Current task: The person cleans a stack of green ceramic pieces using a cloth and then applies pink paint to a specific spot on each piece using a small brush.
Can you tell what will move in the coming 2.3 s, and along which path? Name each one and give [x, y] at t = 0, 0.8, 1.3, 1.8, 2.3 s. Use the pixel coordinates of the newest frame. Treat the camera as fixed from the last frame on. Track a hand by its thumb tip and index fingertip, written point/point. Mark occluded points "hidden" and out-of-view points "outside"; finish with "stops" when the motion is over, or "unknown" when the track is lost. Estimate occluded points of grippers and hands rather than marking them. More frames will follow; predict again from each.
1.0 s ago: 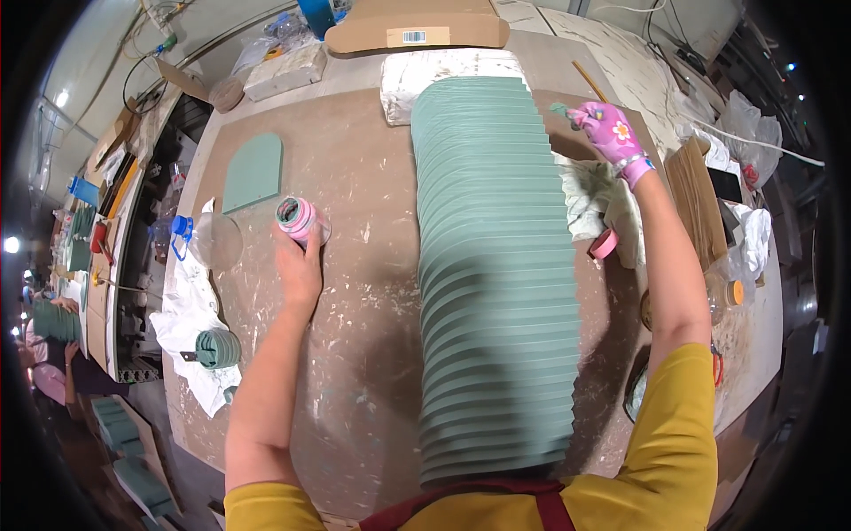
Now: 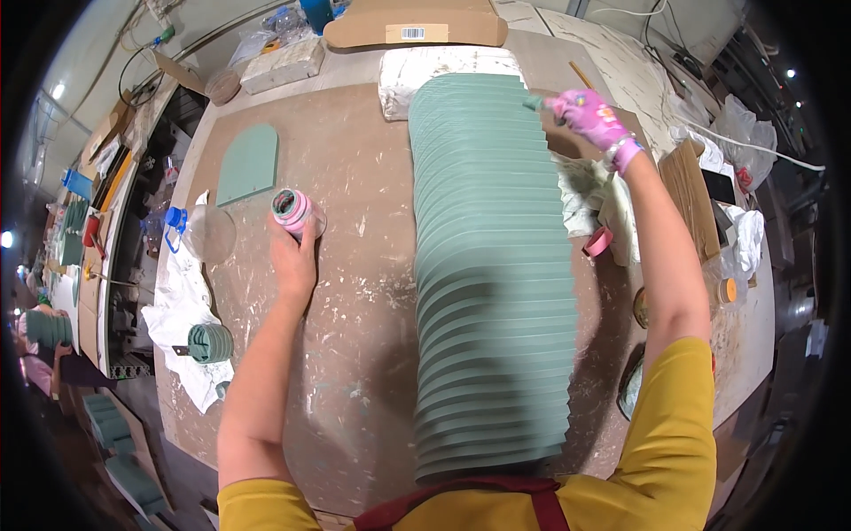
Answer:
small green-tipped brush: [539, 102] [544, 108] [562, 125] [584, 127] [592, 179]
right hand: [554, 102]/[560, 115] [560, 116]/[567, 127] [567, 127]/[571, 140] [589, 132]/[587, 149] [597, 183]/[596, 201]

